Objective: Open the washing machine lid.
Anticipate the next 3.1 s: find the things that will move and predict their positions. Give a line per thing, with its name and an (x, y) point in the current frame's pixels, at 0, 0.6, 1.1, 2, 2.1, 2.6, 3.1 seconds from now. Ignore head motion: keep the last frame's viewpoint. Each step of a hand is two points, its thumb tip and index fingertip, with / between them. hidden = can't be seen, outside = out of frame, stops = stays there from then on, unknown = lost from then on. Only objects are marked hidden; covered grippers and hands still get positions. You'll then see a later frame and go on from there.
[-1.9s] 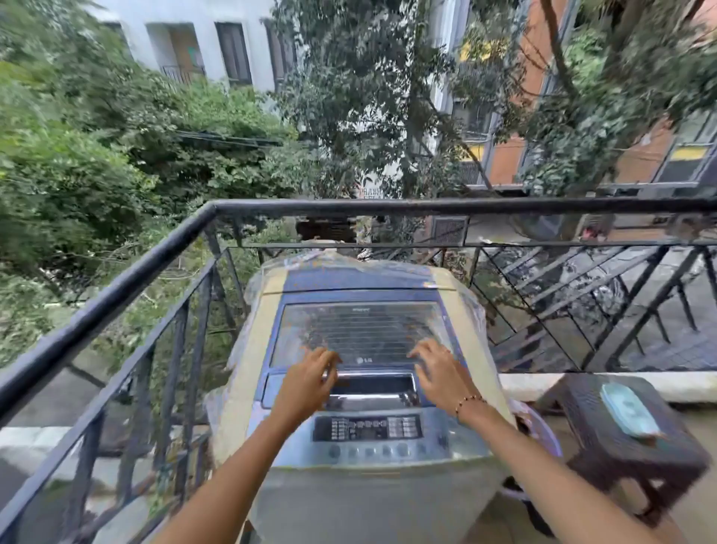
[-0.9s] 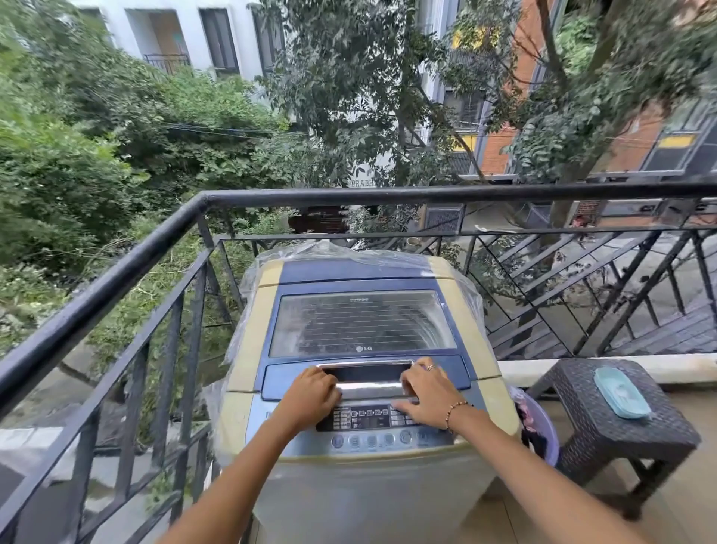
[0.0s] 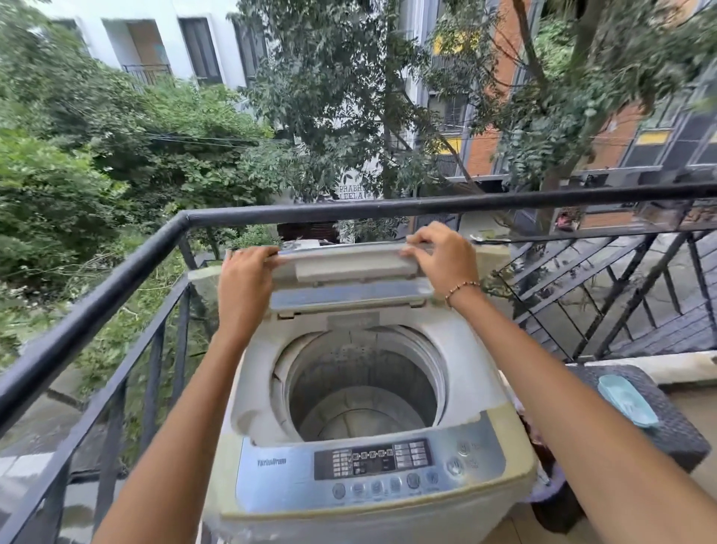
washing machine lid with window: (350, 283) (340, 250) (340, 246) (337, 249) (336, 250) (338, 248) (359, 242)
left hand: (274, 259)/(274, 251) (270, 193)/(272, 193) (274, 181)/(278, 182) (274, 186)/(278, 185) (274, 187)/(278, 181) (317, 207)/(313, 192) (477, 277)/(481, 267)
right hand: (400, 249)/(409, 243) (401, 184)/(395, 176) (407, 183)/(391, 162) (408, 190)/(391, 159) (410, 190)/(392, 160) (439, 202)/(427, 171) (524, 275)/(513, 256)

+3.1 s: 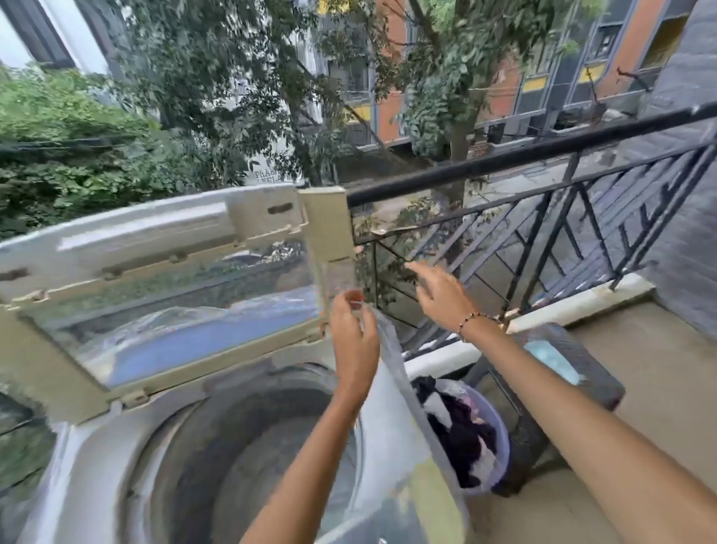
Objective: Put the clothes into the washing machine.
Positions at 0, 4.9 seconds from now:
dark and white clothes bundle: (453, 428) (310, 372)
left hand: (363, 307)/(364, 293) (244, 341)/(264, 345)
right hand: (422, 286)/(406, 262) (342, 363)/(340, 319)

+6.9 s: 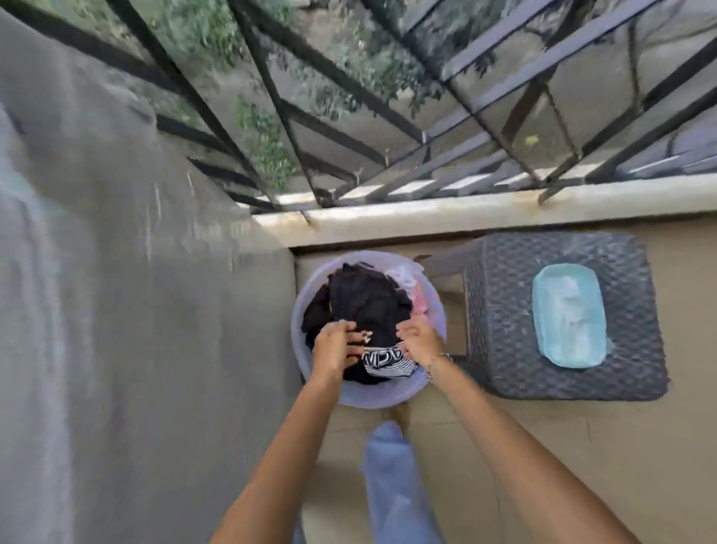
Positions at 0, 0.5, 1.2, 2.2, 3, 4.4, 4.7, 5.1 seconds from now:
black garment with white print: (370, 314) (370, 316) (352, 337) (378, 290) (208, 228) (6, 387) stops
left hand: (343, 327)/(356, 328) (338, 346)/(347, 347) (343, 349)/(338, 348) (307, 279)/(329, 273) unknown
right hand: (405, 336)/(397, 334) (380, 331)/(400, 316) (392, 331)/(399, 326) (431, 254)/(399, 254) (127, 218)/(28, 225) (123, 422)/(59, 434) (429, 334)/(402, 344) (412, 319)/(405, 333)

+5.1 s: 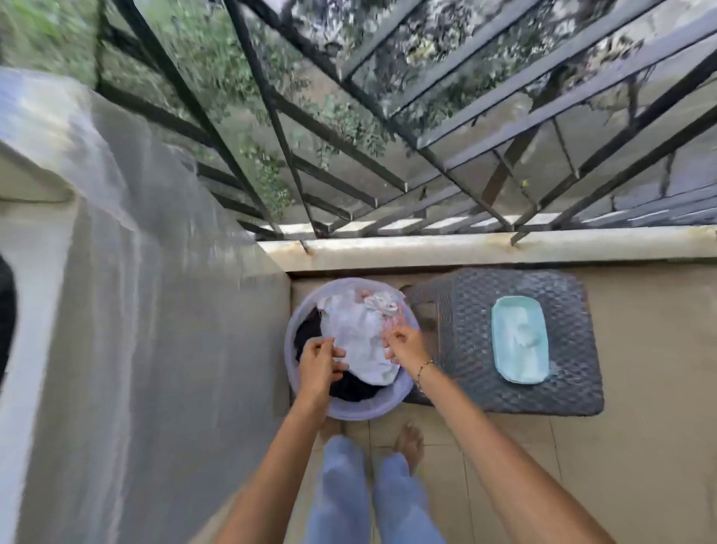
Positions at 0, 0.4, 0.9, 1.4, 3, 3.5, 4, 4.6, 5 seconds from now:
white towel: (358, 337) (358, 337) (343, 330) (345, 360) (359, 321) (346, 297) (23, 275) (61, 377) (61, 377)
left hand: (331, 339)/(336, 343) (323, 343)/(329, 344) (326, 334)/(327, 341) (317, 364)/(314, 358) unknown
right hand: (388, 336)/(382, 347) (361, 350)/(367, 315) (356, 350)/(355, 340) (363, 336)/(371, 336) (377, 312)/(377, 298) (341, 447)/(362, 313) unknown

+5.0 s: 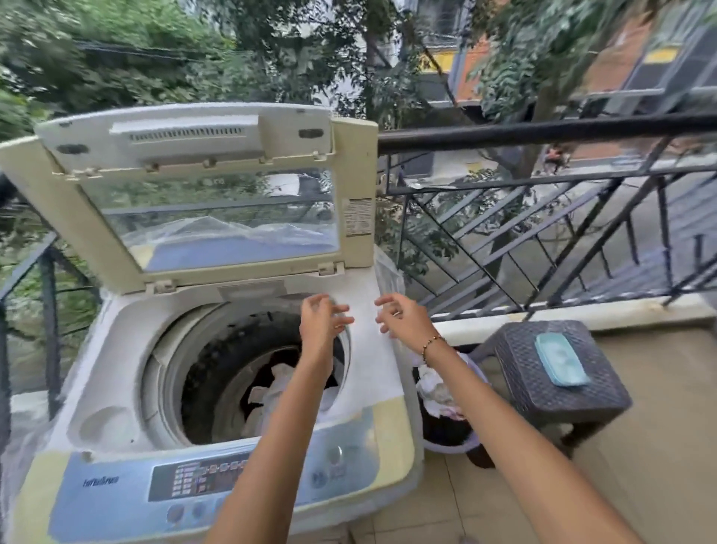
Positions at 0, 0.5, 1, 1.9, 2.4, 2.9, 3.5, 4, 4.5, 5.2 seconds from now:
white garment: (435, 389) (435, 389) (435, 389) (441, 380) (438, 405) (441, 387) (454, 333) (429, 289) (298, 303) (301, 392)
left hand: (325, 301)/(328, 298) (471, 315)/(474, 310) (467, 359)/(471, 359) (432, 379)/(434, 384) (437, 389)/(439, 385) (426, 365)/(433, 362) (441, 299)/(449, 303) (407, 257)/(409, 265) (240, 298)/(259, 295) (259, 337)/(258, 339)
right hand: (383, 314)/(377, 309) (498, 330)/(491, 328) (492, 366)/(484, 365) (442, 388)/(446, 392) (440, 355)/(445, 359) (467, 347)/(450, 358) (484, 326)/(478, 318) (476, 263)/(454, 268) (323, 275)/(313, 276) (298, 338)/(313, 351)

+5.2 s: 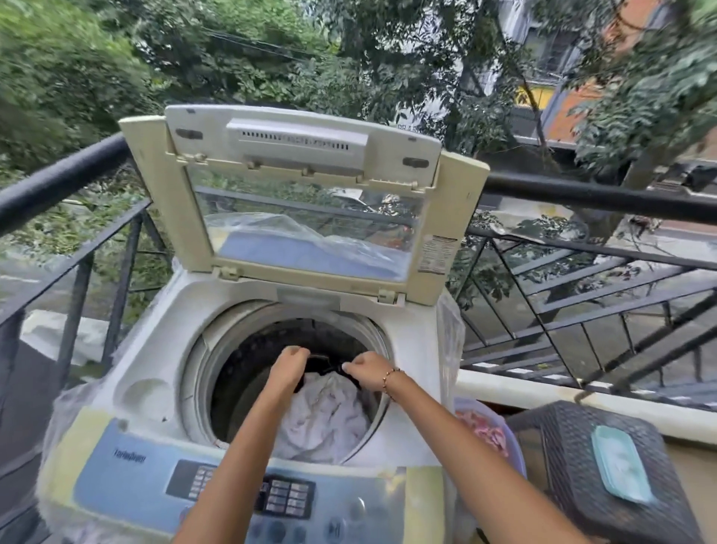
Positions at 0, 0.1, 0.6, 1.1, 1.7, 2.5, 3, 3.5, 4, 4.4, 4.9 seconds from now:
pink patterned garment: (484, 432) (484, 432) (484, 432) (484, 432) (484, 432) (469, 434) (468, 443) (469, 462) (492, 434) (540, 401) (539, 342)
left hand: (305, 349)/(303, 350) (316, 349)/(315, 355) (460, 346)/(460, 349) (530, 397)/(536, 401) (474, 423)/(480, 426) (457, 430)/(456, 436) (465, 448)/(464, 444) (456, 459)/(470, 457) (464, 400)/(476, 413) (519, 366)/(518, 373) (520, 306)/(518, 308)
right hand: (343, 364)/(357, 383) (350, 360)/(352, 375) (484, 351)/(477, 357) (560, 389)/(552, 396) (493, 433)/(500, 426) (477, 441)/(483, 437) (472, 461)/(477, 440) (475, 416)/(468, 422) (505, 415)/(489, 421) (552, 390)/(537, 384) (564, 324)/(552, 315)

